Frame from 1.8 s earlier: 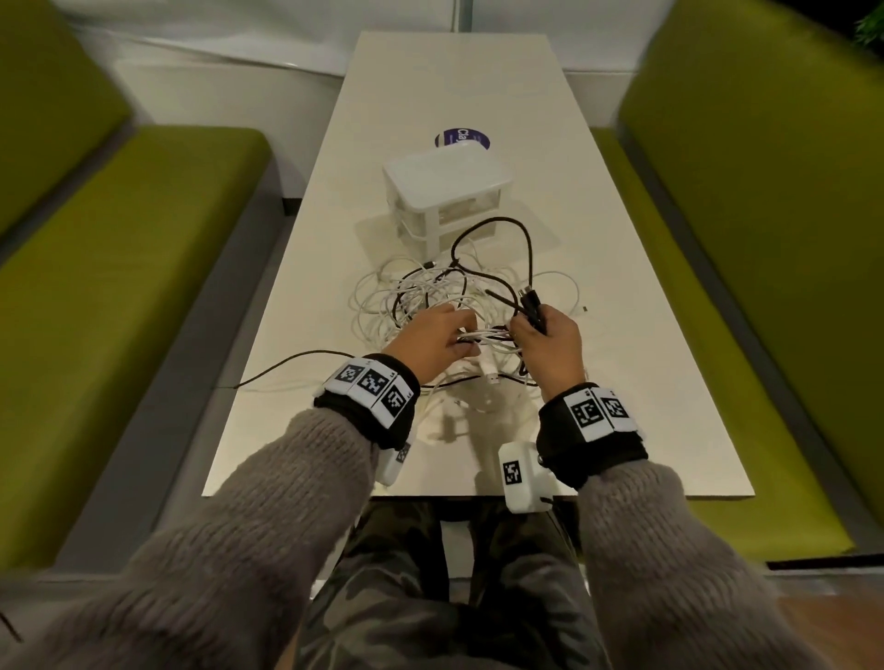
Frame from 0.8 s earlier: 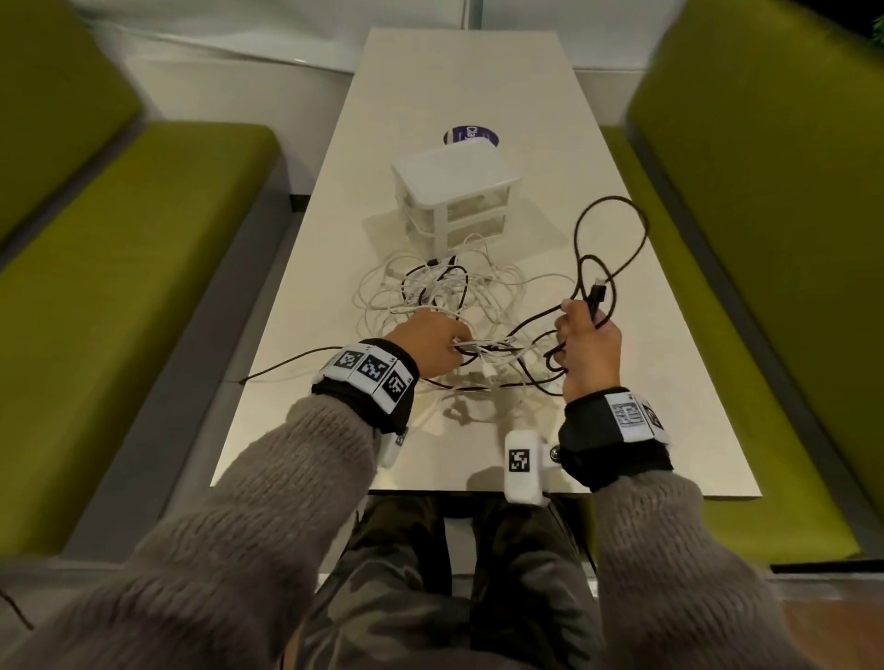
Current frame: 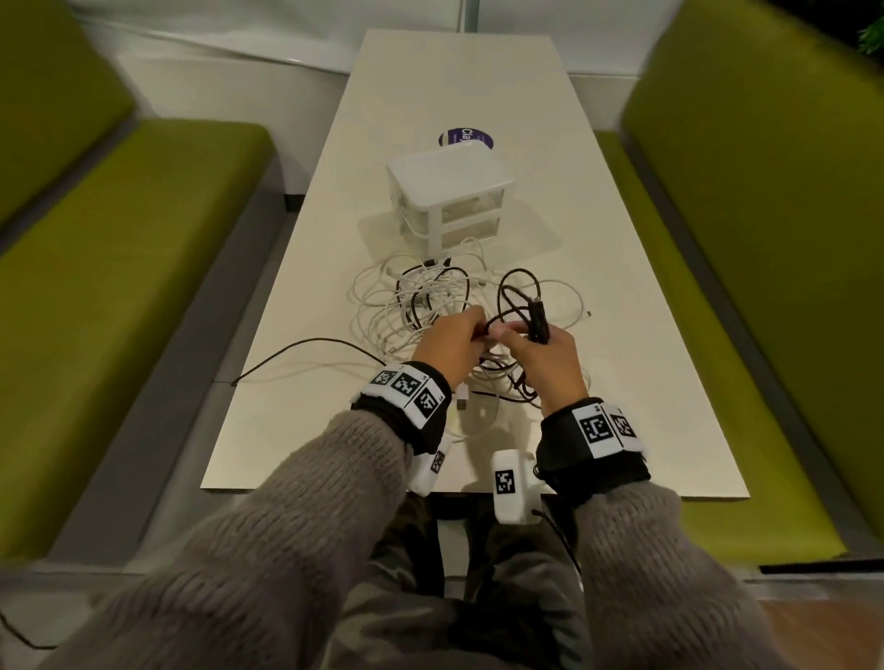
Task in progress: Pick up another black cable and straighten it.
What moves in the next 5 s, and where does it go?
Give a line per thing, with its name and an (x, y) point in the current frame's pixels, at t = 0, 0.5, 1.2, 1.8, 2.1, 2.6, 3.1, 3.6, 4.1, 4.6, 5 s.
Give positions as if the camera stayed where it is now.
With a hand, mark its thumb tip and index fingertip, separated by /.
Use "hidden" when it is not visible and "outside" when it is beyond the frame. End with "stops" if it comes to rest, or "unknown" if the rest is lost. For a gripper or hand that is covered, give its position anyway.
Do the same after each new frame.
bunch of black cables: (532, 315) (525, 311) (602, 285) (574, 284) (518, 313) (552, 289) (622, 271) (574, 299) (542, 323) (536, 342) (498, 320)
tangle of white cables: (435, 307) (434, 307) (444, 313) (435, 309) (447, 354) stops
left hand: (487, 339)/(482, 333) (476, 327)/(476, 328) (479, 347)/(474, 347) (484, 334)/(479, 332) (471, 341)/(483, 328) (466, 341)/(461, 333) (475, 300)/(481, 309) (427, 274)/(442, 295) (414, 320)/(395, 261) (459, 299)/(437, 333) (304, 249)/(267, 277)
right hand: (495, 329)/(499, 329) (491, 325)/(494, 324) (563, 272)/(572, 278) (528, 279)/(533, 279) (481, 329)/(482, 326) (515, 294)/(515, 285) (580, 249)/(571, 245) (545, 285)/(532, 296) (515, 308)/(529, 358) (540, 303)/(527, 345) (540, 265)/(523, 303)

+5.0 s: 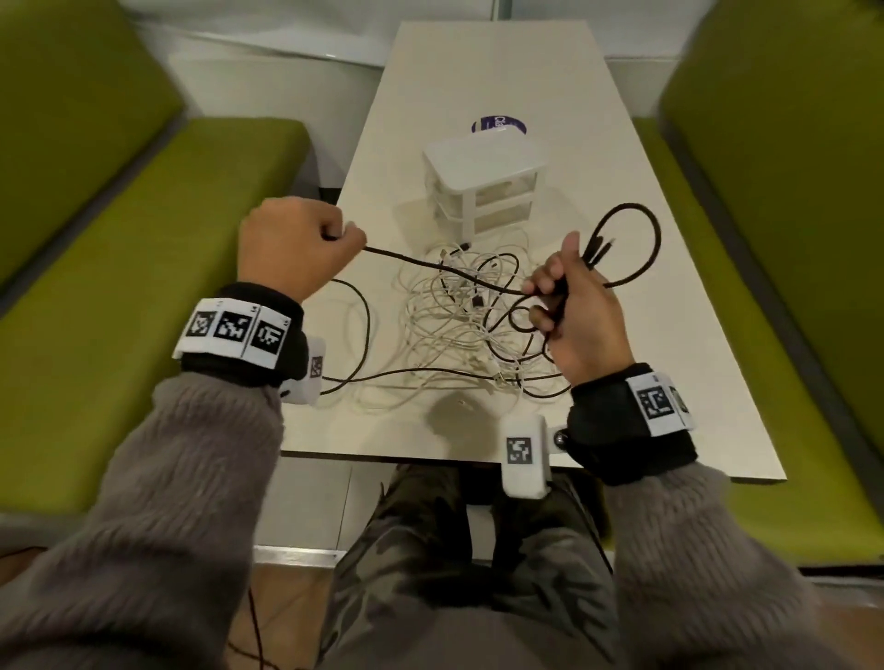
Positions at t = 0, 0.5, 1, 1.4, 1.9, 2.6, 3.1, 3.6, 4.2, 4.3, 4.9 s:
bunch of black cables: (532, 293) (544, 303) (528, 355) (528, 354) (559, 316) (607, 288) (569, 318) (572, 298) (482, 303) (487, 341) (472, 308)
left hand: (351, 225)/(316, 251) (516, 319)/(520, 319) (353, 272)/(339, 300) (504, 303)/(484, 269) (531, 333)/(515, 339) (590, 340)/(593, 284) (483, 351)/(458, 353) (459, 313)/(451, 326) (309, 248)/(292, 264) (344, 334)/(314, 336) (270, 227)/(290, 264)
right hand: (574, 239)/(557, 275) (539, 259)/(526, 305) (590, 264)/(593, 305) (606, 252)/(598, 300) (721, 212)/(676, 266) (789, 146)/(727, 206) (815, 180)/(755, 236) outside/(821, 250) (750, 255)/(703, 296) (774, 274)/(725, 312) (818, 258)/(760, 293)

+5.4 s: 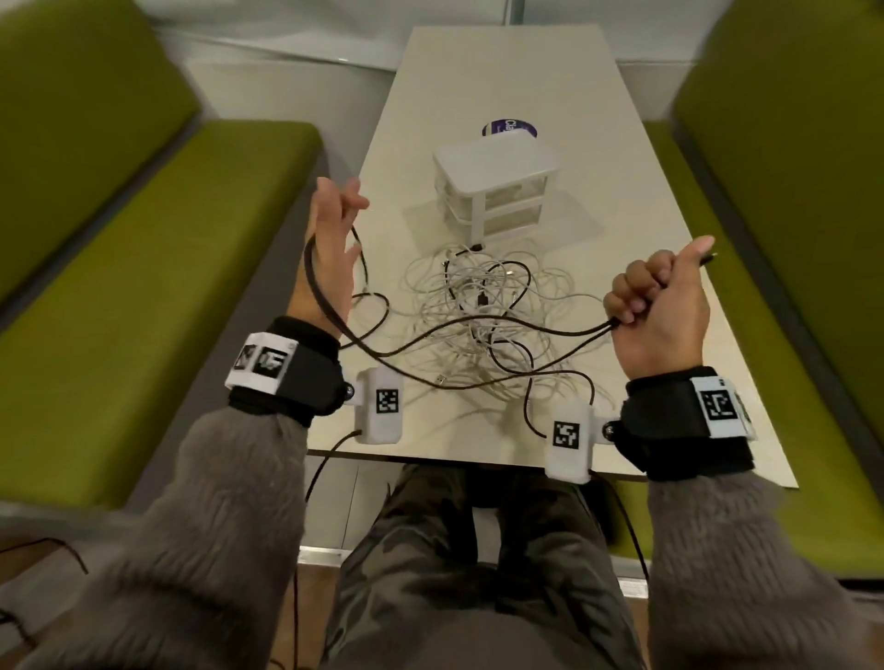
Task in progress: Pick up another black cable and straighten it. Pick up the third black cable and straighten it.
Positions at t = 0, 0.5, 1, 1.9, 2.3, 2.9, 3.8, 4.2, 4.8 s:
bunch of black cables: (470, 321) (464, 325) (432, 323) (516, 346) (536, 359) (525, 360) (531, 344) (528, 340) (540, 342)
black USB cable: (500, 318) (500, 318) (500, 318) (500, 318) (500, 318) (510, 300) (554, 235) (554, 264) (546, 290)
left hand: (319, 187)/(370, 214) (326, 184)/(315, 195) (237, 224)/(210, 232) (470, 278)/(474, 282) (474, 269)/(478, 273) (489, 281)/(491, 275) (550, 242)/(544, 233) (538, 280)/(539, 277) (518, 269)/(530, 278)
right hand: (709, 237)/(665, 282) (716, 240)/(671, 286) (673, 230)/(639, 280) (709, 255)/(670, 300) (632, 277)/(640, 308) (589, 288)/(596, 317) (537, 245)/(536, 246) (555, 256)/(541, 256) (602, 262)/(582, 283)

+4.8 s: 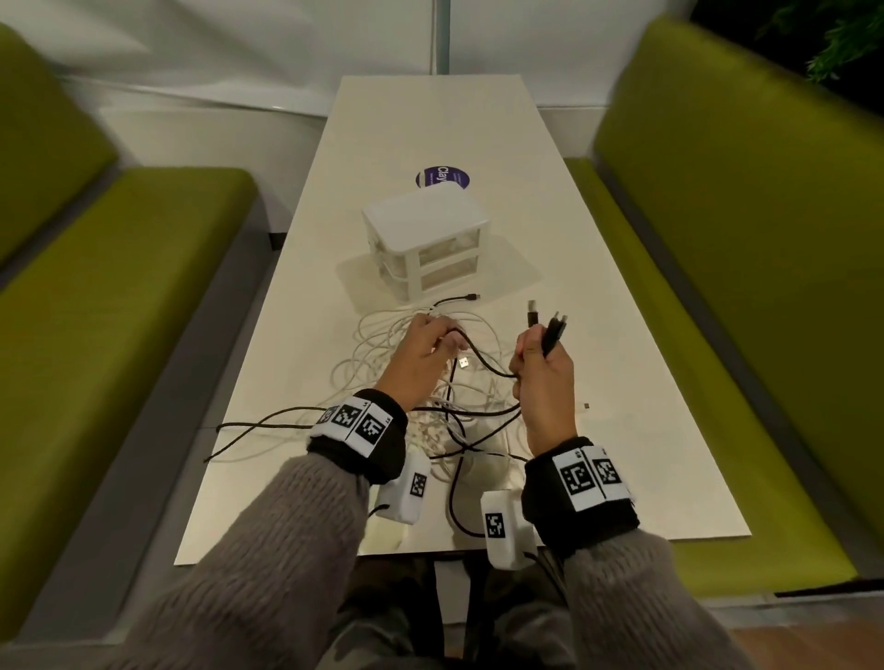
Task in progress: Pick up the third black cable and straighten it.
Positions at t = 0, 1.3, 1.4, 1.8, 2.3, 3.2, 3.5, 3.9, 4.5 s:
bunch of black cables: (483, 413) (481, 403) (488, 392) (475, 429) (469, 432) (468, 436) (463, 429) (467, 424) (460, 447)
black USB cable: (483, 359) (488, 333) (495, 328) (473, 292) (476, 272) (514, 296) (489, 278) (514, 267) (514, 299)
left hand: (456, 332)/(468, 344) (448, 367)/(444, 368) (437, 368)/(433, 373) (434, 354)/(442, 360) (450, 353)/(459, 352) (454, 355)/(463, 363) (449, 358)/(456, 357) (451, 364)/(451, 365) (458, 367)/(459, 368)
right hand: (537, 325)/(520, 349) (552, 308)/(540, 325) (583, 289)/(566, 303) (488, 334)/(496, 337) (449, 344)/(457, 339) (455, 345)/(459, 341) (458, 340)/(469, 345) (480, 328)/(497, 341) (457, 351)/(464, 347)

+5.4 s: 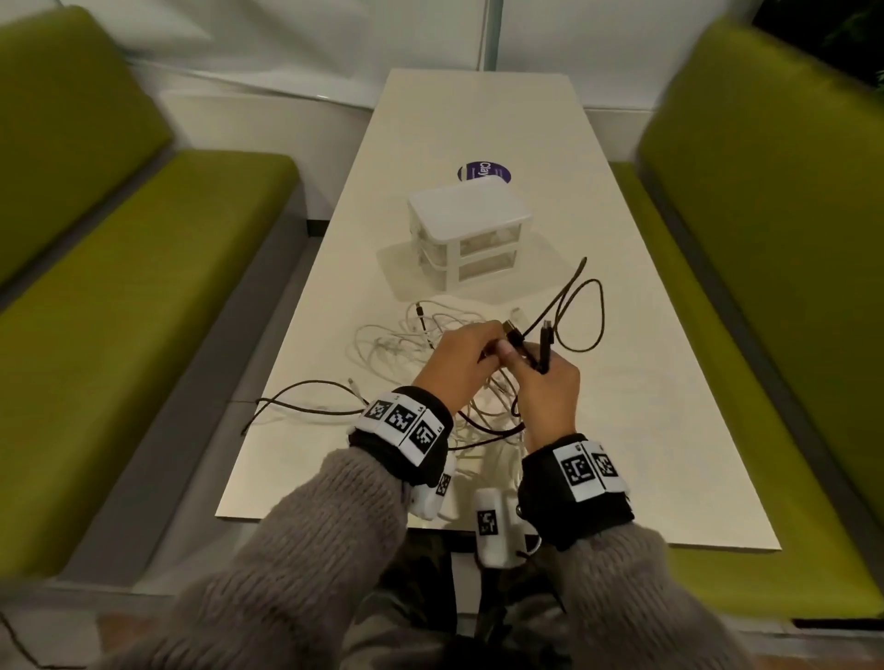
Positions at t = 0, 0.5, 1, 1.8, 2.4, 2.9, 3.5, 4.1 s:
bunch of black cables: (490, 432) (500, 396) (507, 386) (496, 394) (479, 423) (439, 421) (489, 448) (443, 408)
black USB cable: (569, 301) (641, 285) (638, 294) (646, 308) (581, 296) (475, 377) (486, 340) (440, 363)
left hand: (499, 355)/(499, 353) (487, 350)/(482, 349) (477, 331)/(478, 329) (387, 312)/(417, 306) (482, 299)/(481, 310) (264, 336)/(264, 333) (465, 305)/(467, 331) (334, 332)/(298, 351)
right hand: (494, 340)/(497, 338) (552, 300)/(567, 321) (580, 293)/(588, 317) (597, 294)/(604, 324) (522, 314)/(509, 345) (549, 327)/(523, 363) (523, 332)/(512, 387) (646, 315)/(616, 350)

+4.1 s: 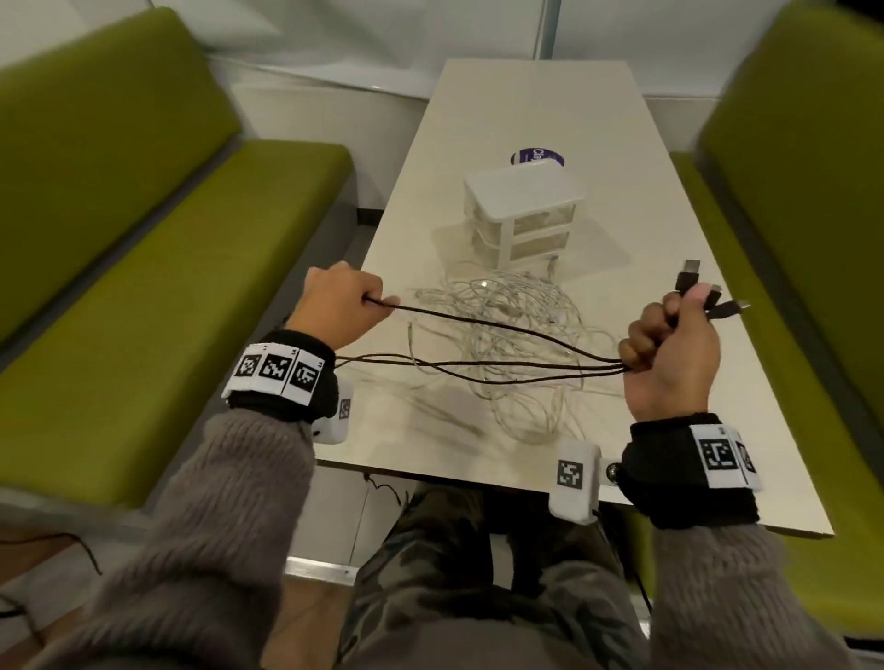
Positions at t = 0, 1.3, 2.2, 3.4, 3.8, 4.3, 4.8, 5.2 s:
bunch of black cables: (497, 367) (505, 351) (527, 298) (524, 323) (502, 361) (529, 384) (556, 389) (560, 385)
black USB cable: (497, 325) (518, 337) (527, 294) (523, 315) (502, 355) (529, 382) (556, 389) (560, 385)
tangle of white cables: (508, 338) (508, 338) (508, 338) (508, 338) (493, 336) (513, 323) (508, 306) (521, 309)
left hand: (398, 295)/(367, 310) (330, 373)/(321, 380) (434, 296)/(419, 311) (370, 337)/(376, 344) (385, 323)/(396, 323) (410, 295)/(415, 310) (575, 313)/(596, 295) (566, 327)/(572, 338)
right hand: (704, 285)/(672, 315) (796, 247)/(744, 277) (760, 217)/(711, 253) (792, 236)/(748, 262) (757, 245)/(710, 284) (639, 320)/(631, 317) (590, 308)/(563, 313) (623, 305)/(611, 311)

